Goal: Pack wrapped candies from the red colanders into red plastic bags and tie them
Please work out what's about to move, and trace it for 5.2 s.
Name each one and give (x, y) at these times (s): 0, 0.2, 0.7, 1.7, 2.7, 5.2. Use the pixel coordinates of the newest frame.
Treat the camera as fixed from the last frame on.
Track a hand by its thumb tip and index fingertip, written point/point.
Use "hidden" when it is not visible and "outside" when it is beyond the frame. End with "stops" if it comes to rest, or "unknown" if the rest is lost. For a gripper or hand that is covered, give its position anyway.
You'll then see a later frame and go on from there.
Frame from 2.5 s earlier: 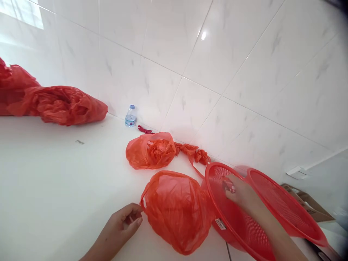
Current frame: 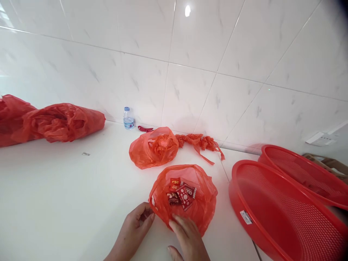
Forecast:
red plastic bag with handles: (183, 198) (182, 200) (182, 199) (183, 193) (188, 184) (181, 189)
handful of wrapped candies: (181, 194) (181, 194) (181, 194) (180, 193) (190, 187) (187, 201)
left hand: (155, 213)/(158, 215) (155, 213)/(156, 218) (161, 221)/(146, 189) (153, 187)/(149, 168) (175, 177)/(177, 177) (174, 179)/(175, 174)
right hand: (172, 247)/(168, 223) (170, 252)/(164, 226) (177, 243)/(172, 225) (226, 208)/(225, 198) (204, 233)/(197, 218) (209, 186)/(208, 177)

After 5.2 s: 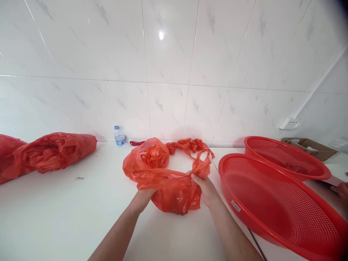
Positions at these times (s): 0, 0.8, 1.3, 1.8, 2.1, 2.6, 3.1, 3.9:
red plastic bag with handles: (174, 191) (180, 189) (178, 191) (182, 194) (180, 195) stops
left hand: (164, 181)/(166, 178) (173, 178)/(175, 170) (169, 170)/(170, 172) (183, 183)/(176, 166) (174, 172)/(175, 167) (173, 172)/(175, 168) (175, 173)/(178, 171) (176, 174)/(178, 176)
right hand: (197, 182)/(196, 174) (191, 171)/(186, 168) (183, 174)/(178, 168) (181, 171)/(184, 179) (181, 172)/(177, 176) (179, 179)/(177, 172) (179, 178)/(178, 178) (181, 179)/(179, 179)

